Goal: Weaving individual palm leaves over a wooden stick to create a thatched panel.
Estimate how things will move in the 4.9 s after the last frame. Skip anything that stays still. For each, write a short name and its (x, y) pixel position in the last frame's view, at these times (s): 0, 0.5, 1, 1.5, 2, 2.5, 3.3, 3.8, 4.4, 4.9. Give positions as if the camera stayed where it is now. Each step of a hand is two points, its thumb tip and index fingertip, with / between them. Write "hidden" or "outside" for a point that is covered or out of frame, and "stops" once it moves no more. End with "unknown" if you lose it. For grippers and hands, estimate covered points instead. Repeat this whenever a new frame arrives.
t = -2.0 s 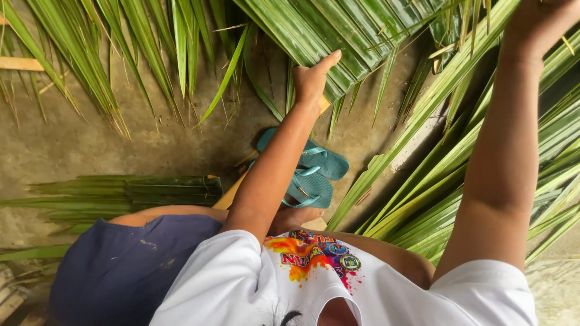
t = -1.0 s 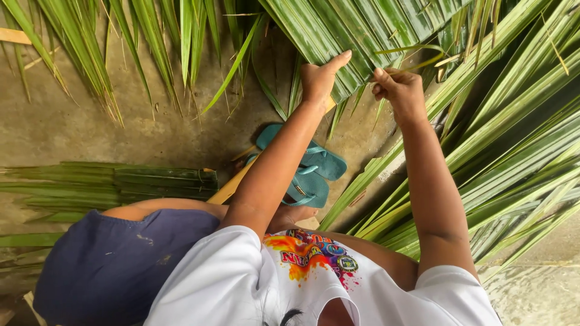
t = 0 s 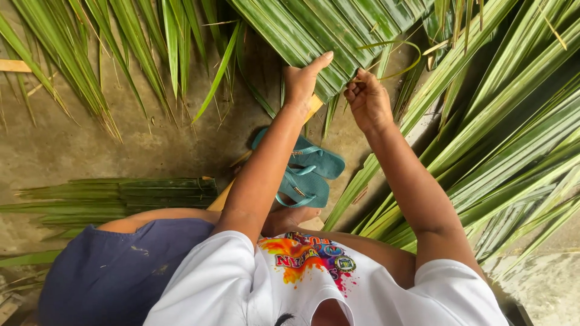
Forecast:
thatched palm panel on wooden stick: (328, 36) (329, 39) (332, 39) (333, 39) (332, 40) (332, 38) (337, 38) (338, 38) (342, 36) (346, 30)
thin green stitching strip: (404, 43) (404, 42) (410, 40) (406, 31) (400, 18) (400, 24) (398, 24) (387, 49) (374, 52) (345, 63)
right hand: (363, 74)/(361, 77) (367, 72)/(364, 78) (375, 67)/(371, 67) (364, 56)/(360, 63) (358, 53)/(356, 57) (354, 52)/(358, 56) (371, 48)/(358, 65) (386, 70)/(381, 68) (364, 53)/(364, 51) (366, 64)/(356, 56)

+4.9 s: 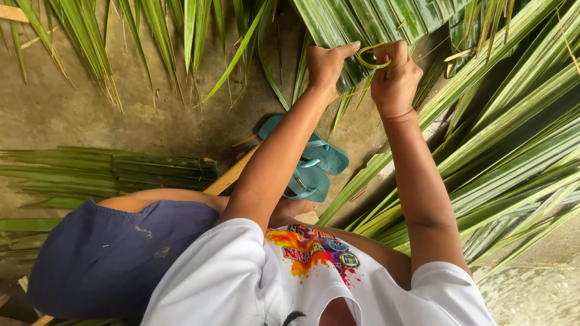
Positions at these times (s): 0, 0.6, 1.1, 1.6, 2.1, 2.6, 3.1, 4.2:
thatched palm panel on wooden stick: (372, 25) (370, 23) (367, 24) (366, 26) (362, 33) (358, 28) stops
thin green stitching strip: (367, 60) (350, 65) (371, 33) (380, 31) (380, 27) (380, 22) (383, 30) (381, 27)
left hand: (355, 44)/(342, 65) (355, 46)/(349, 56) (354, 47)/(344, 65) (357, 43)/(346, 54) (357, 45)/(344, 61) (356, 49)/(349, 57) (357, 49)/(353, 53) (357, 39)/(351, 41)
right hand: (389, 63)/(382, 54) (374, 53)/(369, 55) (375, 45)/(374, 53) (380, 75)/(375, 74) (373, 65)/(364, 73) (358, 64)/(360, 63) (363, 69)/(371, 59) (361, 53)/(354, 58)

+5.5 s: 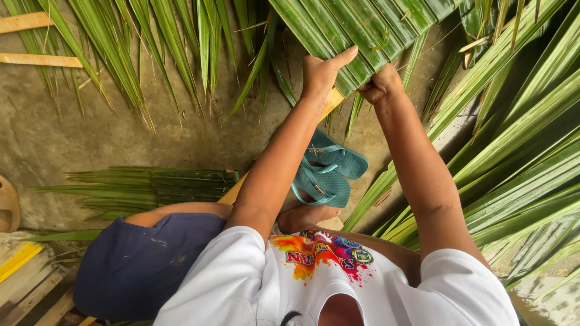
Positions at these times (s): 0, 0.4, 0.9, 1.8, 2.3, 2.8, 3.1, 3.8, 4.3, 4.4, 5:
thatched palm panel on wooden stick: (358, 33) (358, 34) (359, 36) (365, 19) (362, 26) (359, 31) (361, 33) (355, 31) (353, 34) (352, 31) (368, 25)
thin green stitching strip: (384, 37) (384, 39) (384, 39) (367, 65) (351, 87) (348, 87) (348, 85) (398, 40) (394, 45) (398, 43) (411, 22)
left hand: (353, 51)/(349, 55) (353, 52)/(349, 56) (353, 52)/(349, 58) (356, 55)/(345, 71) (356, 52)/(352, 63) (355, 48)/(346, 68) (358, 49)/(352, 66) (343, 49)/(353, 50) (349, 78)/(352, 83) (348, 93)/(353, 99) (368, 80)/(367, 79)
right hand: (361, 51)/(364, 64) (360, 52)/(365, 66) (359, 57)/(367, 73) (350, 82)/(348, 81) (308, 112)/(320, 131) (289, 132)/(304, 150) (310, 124)/(309, 132) outside outside outside (494, 45)/(499, 21)

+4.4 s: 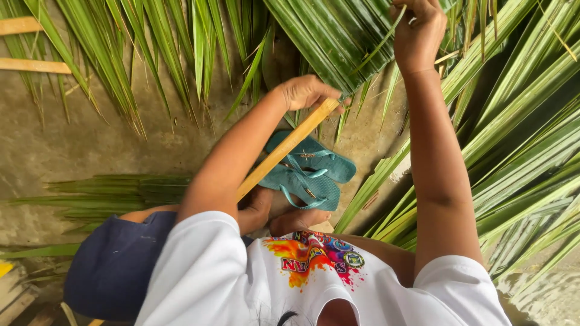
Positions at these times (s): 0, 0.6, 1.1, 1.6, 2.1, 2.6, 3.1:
thatched palm panel on wooden stick: (337, 36) (352, 30) (346, 5) stops
thin green stitching strip: (381, 45) (392, 26) stops
long green palm leaf: hidden hidden (479, 139) (455, 138) (411, 125) (416, 124) (421, 127)
long green palm leaf: hidden hidden hidden hidden (516, 104) (491, 119) (454, 116)
left hand: (335, 95)/(340, 101) (353, 83)/(352, 82) (315, 109)/(303, 104) (460, 117)/(452, 95) (437, 81)/(447, 67) (449, 78)/(447, 70) (465, 70)/(458, 71)
right hand: (395, 3)/outside (466, 48)/(470, 27) (478, 129)/(491, 130) (456, 138)/(461, 153) (487, 112)/(499, 104) (512, 106)/(515, 97) (452, 125)/(457, 119)

